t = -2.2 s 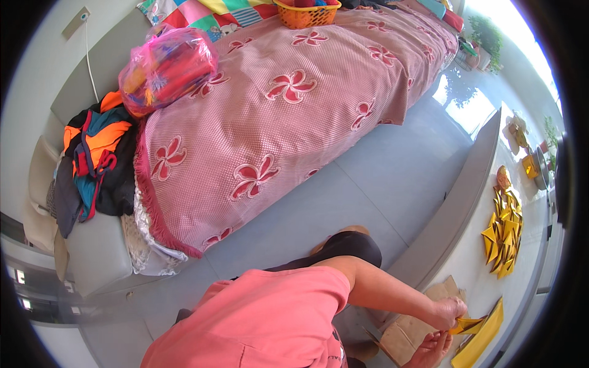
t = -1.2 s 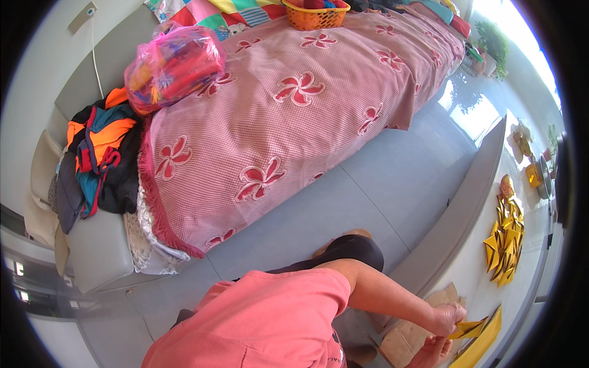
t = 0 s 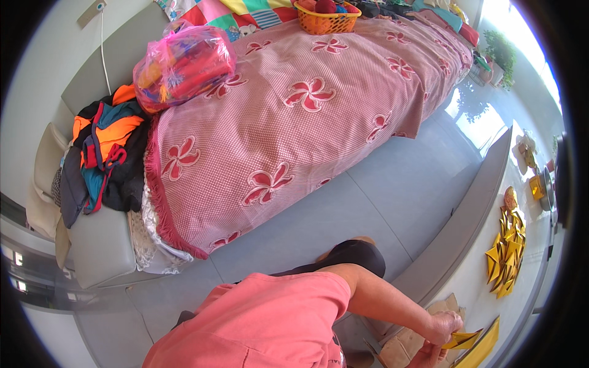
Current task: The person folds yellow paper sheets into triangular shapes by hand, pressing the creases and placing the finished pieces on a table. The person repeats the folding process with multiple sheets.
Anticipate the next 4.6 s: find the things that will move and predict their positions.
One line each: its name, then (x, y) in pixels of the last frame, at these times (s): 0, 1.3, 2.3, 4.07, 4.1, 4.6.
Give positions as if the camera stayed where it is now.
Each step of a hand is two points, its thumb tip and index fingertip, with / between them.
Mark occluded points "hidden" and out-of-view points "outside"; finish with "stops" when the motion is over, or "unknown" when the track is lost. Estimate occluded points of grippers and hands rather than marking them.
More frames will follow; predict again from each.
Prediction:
folded gold paper ingot: (461, 340) (460, 344) (456, 349) (444, 346) (445, 345) hidden
left hand: (444, 336)/(448, 336) (435, 345)/(436, 343) (432, 348)/(433, 342) (429, 349)/(426, 344) (429, 349)/(426, 343) (513, 281)/(508, 282)
right hand: (437, 344)/(443, 338) (439, 350)/(443, 349) (433, 350)/(438, 347) (427, 353)/(420, 354) (427, 353)/(419, 355) (441, 360)/(431, 361)

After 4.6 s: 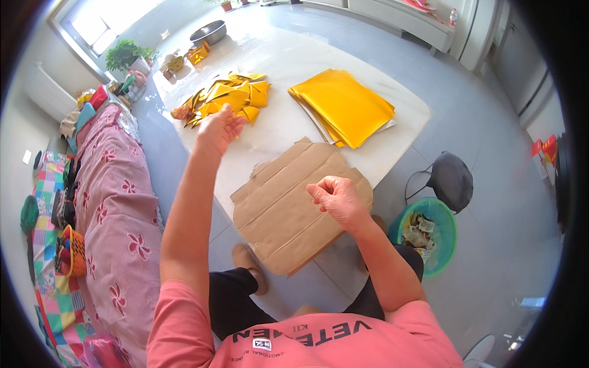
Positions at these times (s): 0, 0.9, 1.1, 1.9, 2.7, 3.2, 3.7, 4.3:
gold foil paper sheet with white back: (345, 105) (345, 105) (345, 105) (317, 147) (294, 203) (298, 191) (306, 213) (298, 221)
left hand: (229, 104)/(233, 110) (354, 165)/(345, 145) (352, 165)/(343, 145) (313, 219)/(315, 189) (257, 213)/(232, 191) (240, 197)/(241, 197) (261, 208)/(239, 189) (303, 257)/(295, 231)
right hand: (306, 186)/(313, 197) (352, 168)/(351, 179) (354, 168)/(353, 179) (333, 184)/(346, 166) (329, 210)/(330, 208) (332, 190)/(336, 179) (343, 206)/(355, 171) (333, 207)/(336, 193)

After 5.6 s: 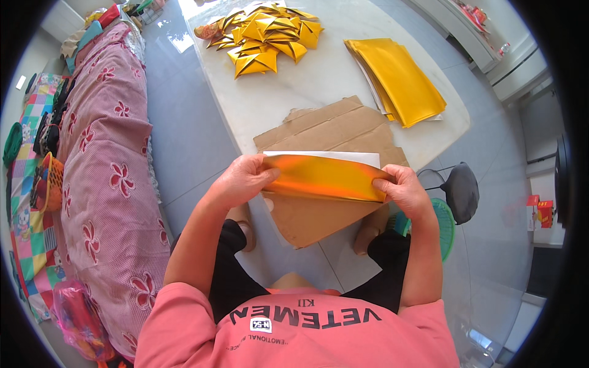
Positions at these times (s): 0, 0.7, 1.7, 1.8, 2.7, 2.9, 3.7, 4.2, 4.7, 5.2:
left hand: (277, 171)/(281, 171) (274, 173)/(267, 171) (271, 173)/(259, 162) (271, 174)/(259, 164) (273, 175)/(260, 169) stops
right hand: (376, 182)/(373, 182) (376, 174)/(381, 166) (380, 174)/(392, 154) stops

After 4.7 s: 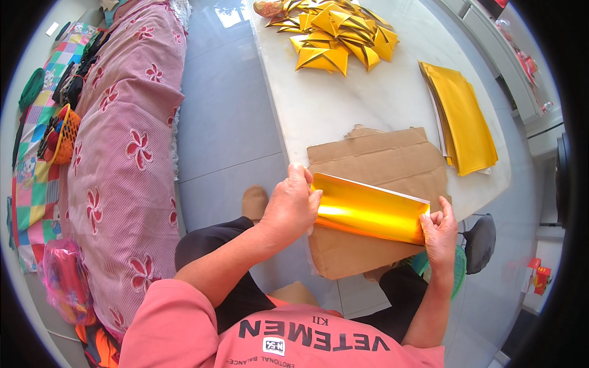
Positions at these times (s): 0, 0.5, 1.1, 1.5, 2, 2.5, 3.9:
left hand: (316, 191)/(305, 182) (316, 190)/(304, 181) (315, 191)/(310, 183) (321, 205)/(325, 201) (343, 223)/(337, 194) (345, 227)/(336, 194) (347, 228)/(335, 194)

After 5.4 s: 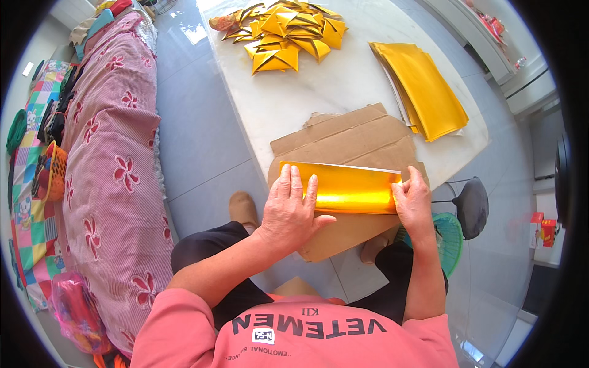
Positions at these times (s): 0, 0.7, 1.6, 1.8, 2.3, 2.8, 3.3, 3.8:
left hand: (329, 217)/(311, 178) (335, 225)/(319, 178) (318, 218)/(312, 182) (331, 239)/(314, 191) (324, 259)/(297, 212) (310, 252)/(282, 201) (321, 254)/(309, 191) (327, 255)/(315, 193)
right hand: (396, 186)/(408, 167) (403, 183)/(417, 168) (301, 221)/(306, 177) (301, 218)/(306, 179) (308, 211)/(309, 178) (309, 209)/(308, 179) (319, 206)/(308, 177) (319, 206)/(307, 176)

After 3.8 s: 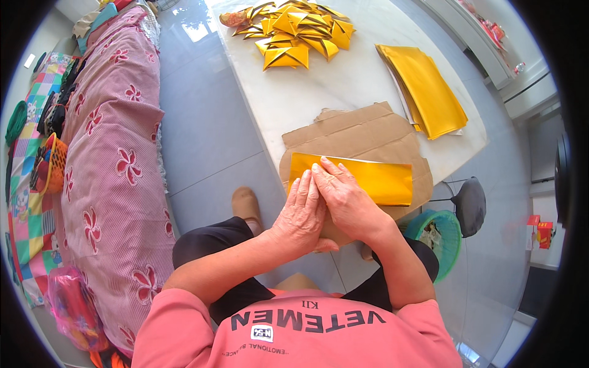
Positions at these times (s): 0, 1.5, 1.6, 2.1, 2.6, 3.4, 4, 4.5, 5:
gold foil paper sheet with white back: (355, 179) (349, 180) (350, 181) (346, 181) (351, 187) (342, 187) (330, 167) (331, 165) (332, 159)
left hand: (334, 247)/(324, 186) (339, 244)/(347, 198) (338, 246)/(346, 198) (333, 245)/(344, 197) (323, 225)/(339, 198) (325, 191)/(320, 144) (335, 228)/(339, 207) (327, 210)/(333, 205) (336, 196)/(333, 196)
right hand: (328, 198)/(317, 169) (334, 243)/(354, 200) (338, 244)/(359, 201) (373, 241)/(397, 204) (398, 221)/(392, 197) (371, 230)/(367, 208) (356, 222)/(356, 198) (372, 220)/(375, 211) (354, 221)/(372, 195)

